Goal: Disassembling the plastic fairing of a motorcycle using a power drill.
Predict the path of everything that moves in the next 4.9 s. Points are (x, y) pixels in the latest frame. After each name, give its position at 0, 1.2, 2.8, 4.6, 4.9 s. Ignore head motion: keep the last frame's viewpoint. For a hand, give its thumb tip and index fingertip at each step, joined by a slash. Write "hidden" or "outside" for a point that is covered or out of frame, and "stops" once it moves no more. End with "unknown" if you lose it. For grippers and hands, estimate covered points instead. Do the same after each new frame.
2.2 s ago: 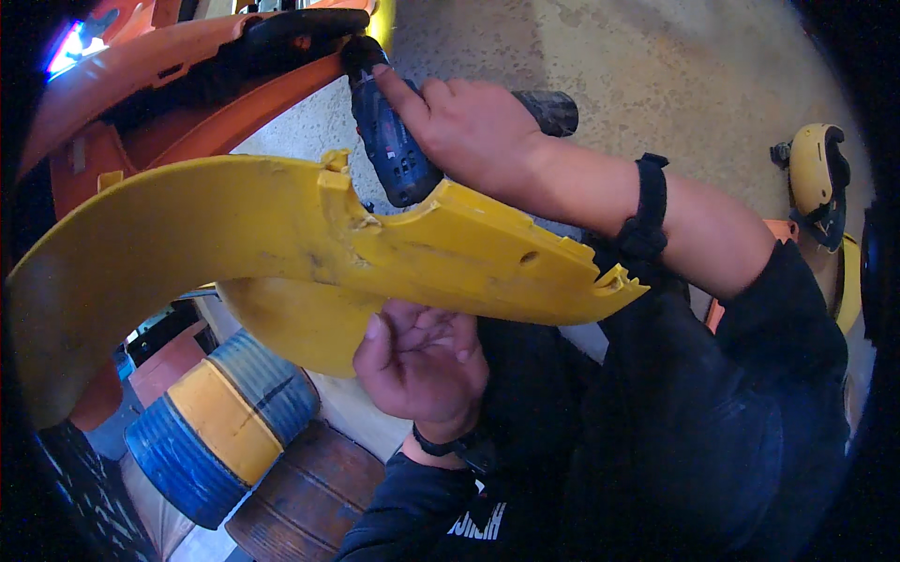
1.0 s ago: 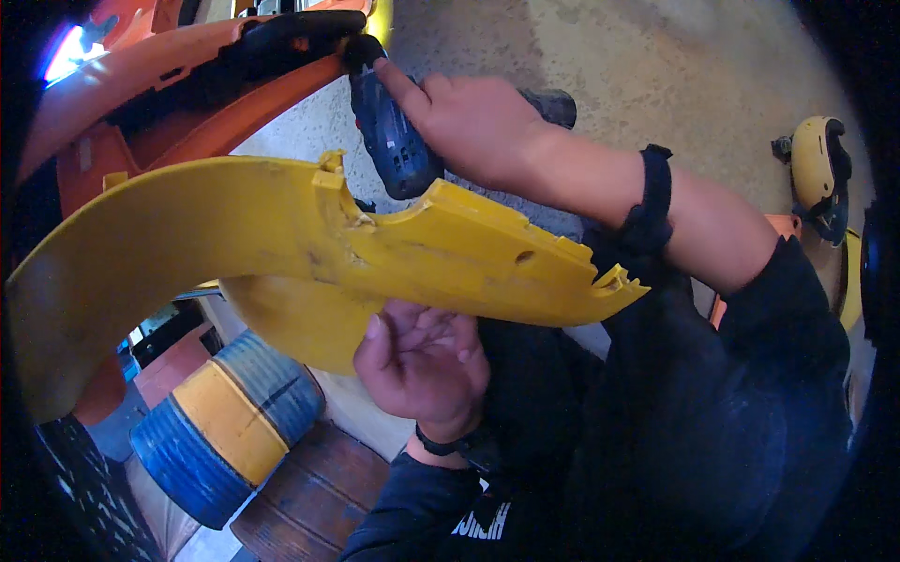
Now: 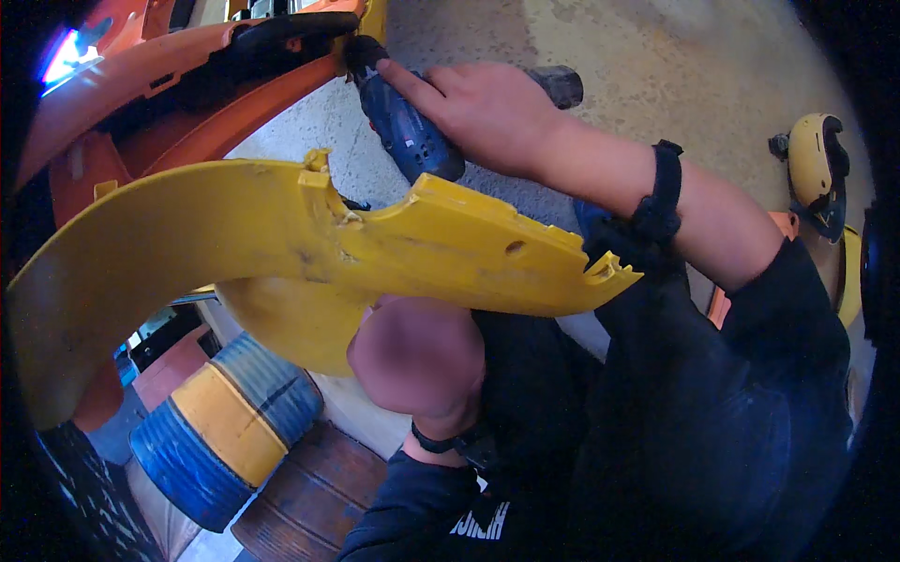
blue cordless power drill: (408, 126) (395, 136) (388, 142) stops
right hand: (446, 109)/(394, 71) (442, 116)/(385, 72) (435, 125)/(382, 74) stops

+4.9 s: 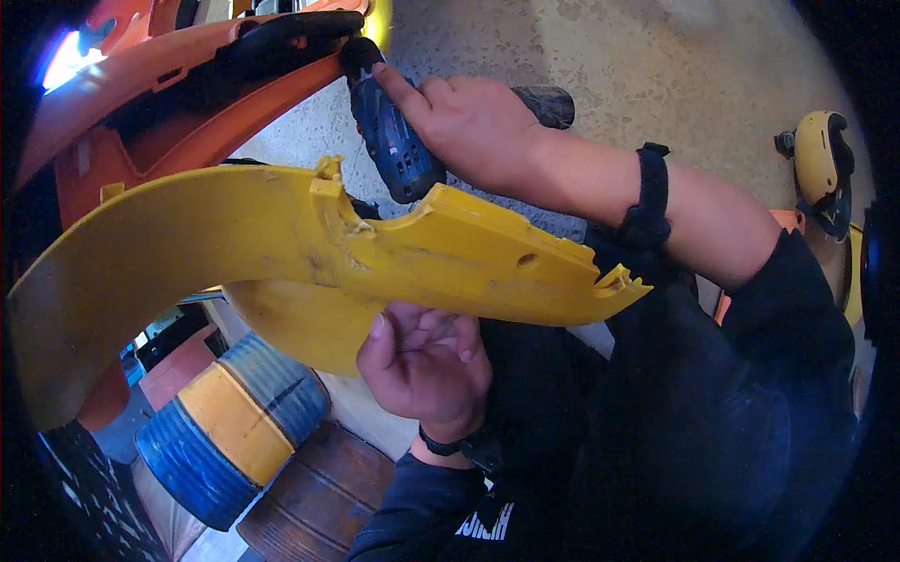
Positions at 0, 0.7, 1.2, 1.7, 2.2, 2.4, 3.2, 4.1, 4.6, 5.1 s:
blue cordless power drill: (395, 140) (402, 144) (401, 141) (400, 138) (400, 145) (398, 147) (645, 125) (630, 116) (642, 98) (642, 98)
large curved yellow fairing: (300, 232) (302, 235) (301, 229) (296, 225) (291, 233) (288, 235) (184, 226) (223, 231) (279, 225) (260, 233)
left hand: (364, 327)/(391, 282) (363, 327)/(400, 272) (360, 322)/(396, 272) (356, 314)/(399, 264) (361, 304)/(395, 274) (358, 315)/(391, 264) (308, 164)/(327, 138) (368, 162)/(396, 110) (397, 248)/(440, 194) (392, 272)/(437, 216)

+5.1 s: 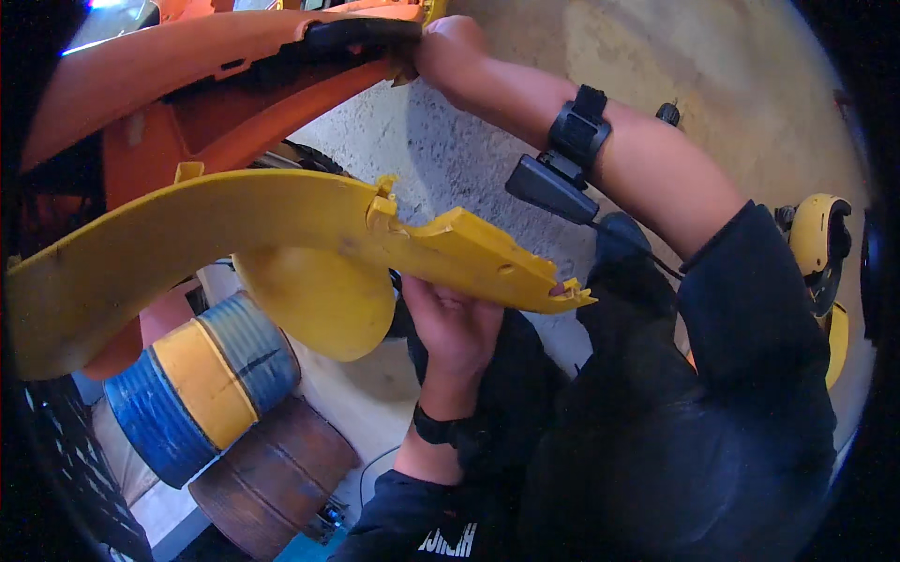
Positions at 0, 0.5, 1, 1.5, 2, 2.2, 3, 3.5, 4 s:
large curved yellow fairing: (281, 211) (285, 189) (261, 176) (228, 199) (257, 278) (250, 294) (213, 197) (177, 56) (160, 79)
narrow yellow side trim panel: (432, 11) (432, 11) (432, 11) (432, 11) outside outside (751, 136) hidden (848, 224)
left hand: (398, 271)/(449, 227) (392, 241)/(445, 183) (406, 210)/(423, 160) (405, 234)/(424, 189) (465, 238)/(454, 203) (448, 232)/(442, 195) (412, 145)/(412, 133) (454, 100)/(443, 89) (433, 111)/(423, 98)
right hand: (410, 43)/(415, 54) (541, 114)/(540, 124) (841, 256)/(842, 250) (670, 74)/(665, 63) outside/(402, 27) (413, 6)/(408, 35) (736, 162)/(700, 151) (799, 360)/(796, 335) (792, 247)/(786, 237)

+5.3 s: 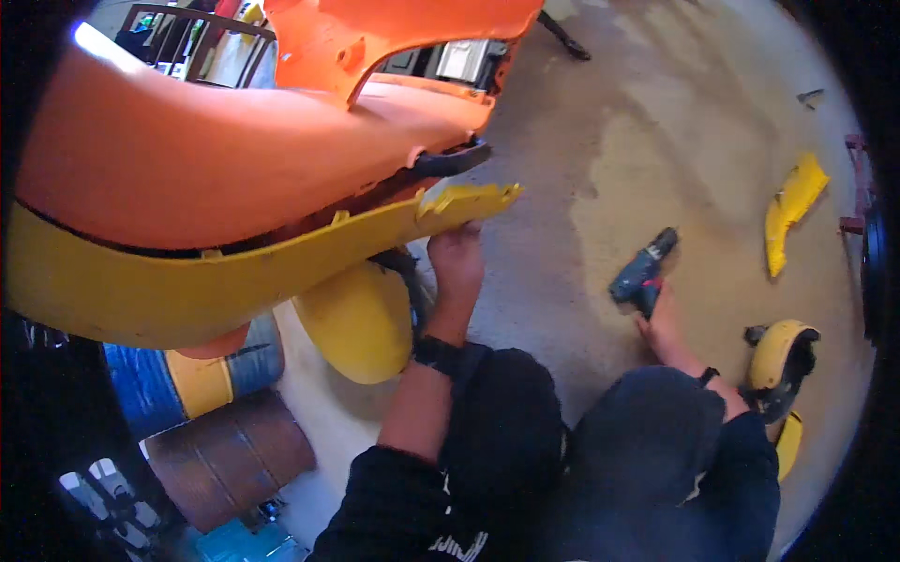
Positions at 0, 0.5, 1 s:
blue cordless power drill: (641, 277) (651, 294) outside
large curved yellow fairing: (267, 278) (246, 252) (204, 145)
left hand: (474, 211)/(464, 197) (463, 193)/(451, 182) (452, 328)/(449, 325)
right hand: (637, 316)/(664, 275) (653, 331)/(672, 293) outside

